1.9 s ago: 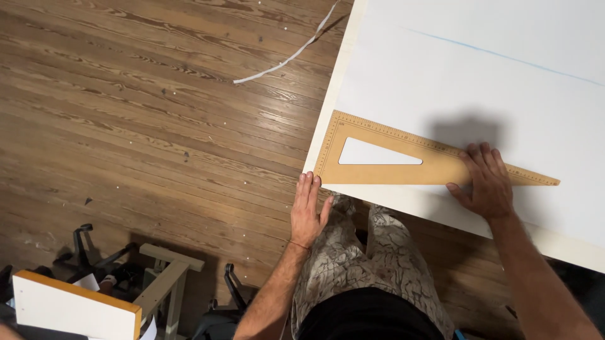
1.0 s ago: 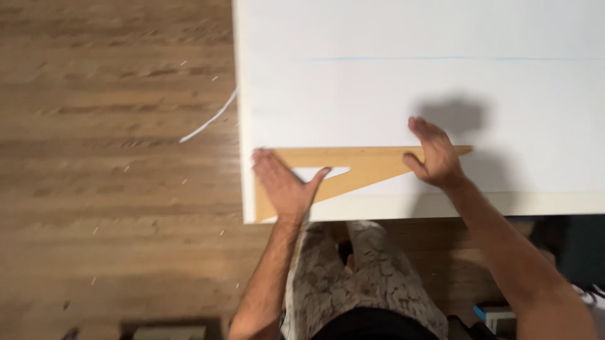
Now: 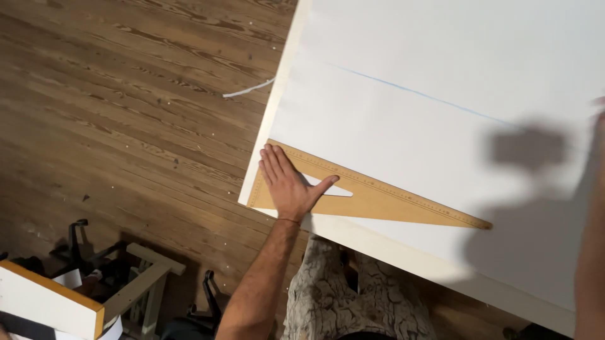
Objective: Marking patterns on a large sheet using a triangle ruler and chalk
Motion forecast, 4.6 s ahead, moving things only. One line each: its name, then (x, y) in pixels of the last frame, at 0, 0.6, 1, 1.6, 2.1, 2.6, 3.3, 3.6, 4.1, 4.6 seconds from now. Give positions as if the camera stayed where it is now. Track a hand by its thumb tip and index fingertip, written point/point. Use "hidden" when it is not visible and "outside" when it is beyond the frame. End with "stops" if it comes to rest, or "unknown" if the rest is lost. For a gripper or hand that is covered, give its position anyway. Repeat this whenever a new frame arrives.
tan triangle ruler: (360, 195) (338, 202) (332, 199) (331, 200) (330, 200) (331, 199) (330, 200) (333, 203) (347, 199) (356, 197)
blue tailor's chalk: (498, 121) (321, 148) (320, 141) (303, 150) (306, 145) (306, 143) (303, 147) (342, 135) (396, 179) (340, 148)
left hand: (339, 181)/(275, 146) (323, 183)/(262, 151) (319, 182)/(261, 150) (319, 179)/(262, 150) (317, 179)/(261, 150) (318, 180)/(261, 150) (318, 182)/(259, 150) (320, 185)/(261, 150) (329, 187)/(265, 151) (335, 182)/(270, 147)

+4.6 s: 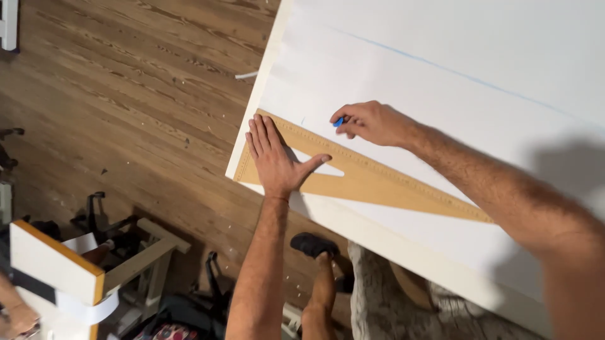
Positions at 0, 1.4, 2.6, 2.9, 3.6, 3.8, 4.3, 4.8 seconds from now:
blue tailor's chalk: (338, 122) (343, 147) (343, 144) (343, 145) (386, 168) (391, 170) stops
right hand: (339, 132)/(334, 121) (345, 144)/(340, 145) (345, 139)/(342, 140) (346, 140)/(344, 139) (387, 168)/(386, 165) (392, 171)/(390, 167) (401, 157)/(391, 162) (400, 155)/(391, 162)

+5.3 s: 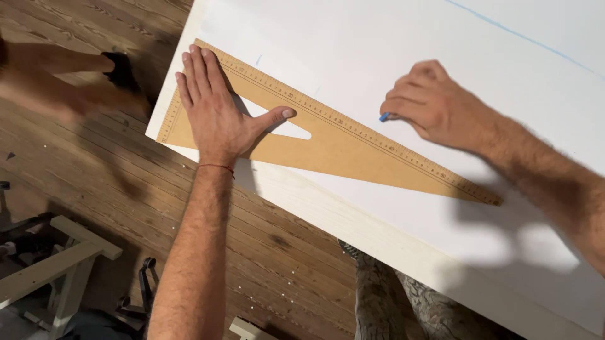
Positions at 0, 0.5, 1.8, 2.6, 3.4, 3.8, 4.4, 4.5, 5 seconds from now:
tan triangle ruler: (320, 140) (320, 140) (492, 233) (522, 236) (518, 233) (516, 232) (520, 233) (525, 235) (518, 237)
blue tailor's chalk: (384, 116) (435, 84) (598, 288) (552, 182) (448, 156) (451, 148) (451, 145) (452, 152) (533, 174)
left hand: (295, 112)/(205, 47) (295, 113)/(204, 47) (471, 206)/(398, 138) (469, 203)/(395, 140) (466, 201)/(394, 139) (466, 202)/(393, 141) (468, 201)/(394, 139) (469, 201)/(395, 138) (466, 201)/(400, 138)
right hand: (397, 107)/(381, 119) (433, 93)/(429, 89) outside/(594, 283) (568, 187)/(556, 176) (460, 152)/(446, 154) (468, 150)/(449, 152) (473, 140)/(450, 146) (469, 143)/(453, 146) (538, 175)/(530, 172)

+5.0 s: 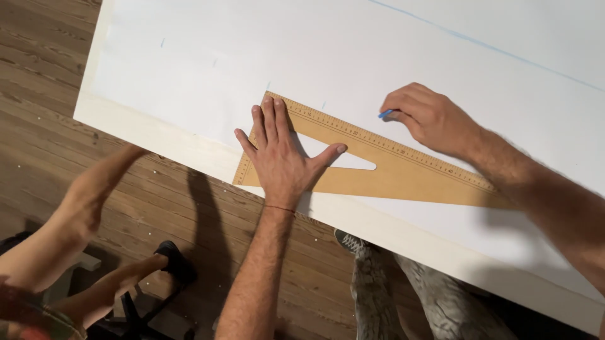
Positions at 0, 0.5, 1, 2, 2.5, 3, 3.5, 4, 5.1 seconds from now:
blue tailor's chalk: (385, 114) (372, 126) (378, 131) (380, 132) (427, 137) (437, 150) (441, 156) (437, 152) (476, 174)
right hand: (388, 114)/(383, 113) (374, 128)/(371, 125) (380, 129)/(378, 126) (383, 121)/(381, 125) (427, 140)/(429, 135) (437, 150)/(440, 146) (443, 154)/(442, 151) (444, 143)/(438, 147) (483, 169)/(475, 166)

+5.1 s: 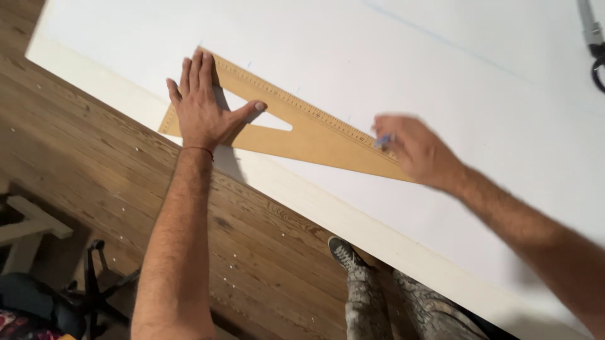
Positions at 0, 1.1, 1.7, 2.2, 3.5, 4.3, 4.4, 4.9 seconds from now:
tan triangle ruler: (300, 132) (474, 209) (473, 205) (471, 207) (479, 208) stops
blue tailor's chalk: (383, 141) (575, 230) (573, 231) (573, 234) (417, 135) (410, 135) (412, 128) (411, 136)
left hand: (264, 103)/(207, 51) (435, 196)/(372, 138) (421, 186)/(372, 128) (422, 185)/(377, 130) (430, 197)/(371, 123) stops
right hand: (390, 138)/(381, 132) (578, 230)/(574, 224) (576, 226)/(569, 225) (576, 229)/(571, 230) (424, 137)/(414, 131) (414, 135)/(405, 127) stops

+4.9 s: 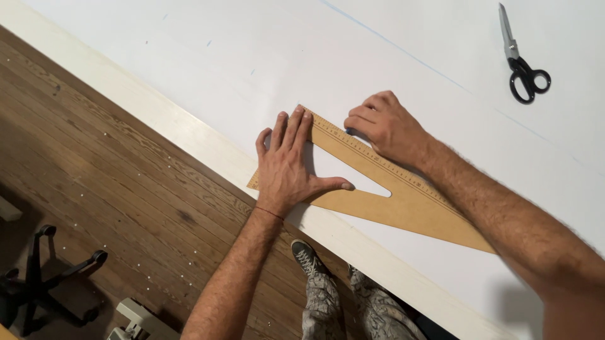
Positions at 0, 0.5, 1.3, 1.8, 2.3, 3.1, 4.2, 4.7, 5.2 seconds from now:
tan triangle ruler: (398, 198) (398, 198) (398, 198) (396, 199) (398, 199) (398, 202) (397, 202) (392, 196) (384, 191)
blue tailor's chalk: (350, 131) (400, 133) (394, 157) (397, 159) (402, 155) (416, 156) (460, 201) (457, 201) (451, 193)
left hand: (354, 187)/(308, 112) (355, 188)/(308, 113) (353, 189)/(309, 113) (351, 189)/(309, 113) (348, 186)/(309, 112) (348, 186)/(311, 111) (353, 190)/(318, 119) stops
right hand: (351, 128)/(346, 121) (402, 137)/(399, 128) (397, 156)/(395, 150) (400, 160)/(398, 154) (407, 153)/(399, 153) (417, 159)/(416, 154) (464, 199)/(463, 194) (456, 202)/(452, 194) (454, 193)/(452, 186)

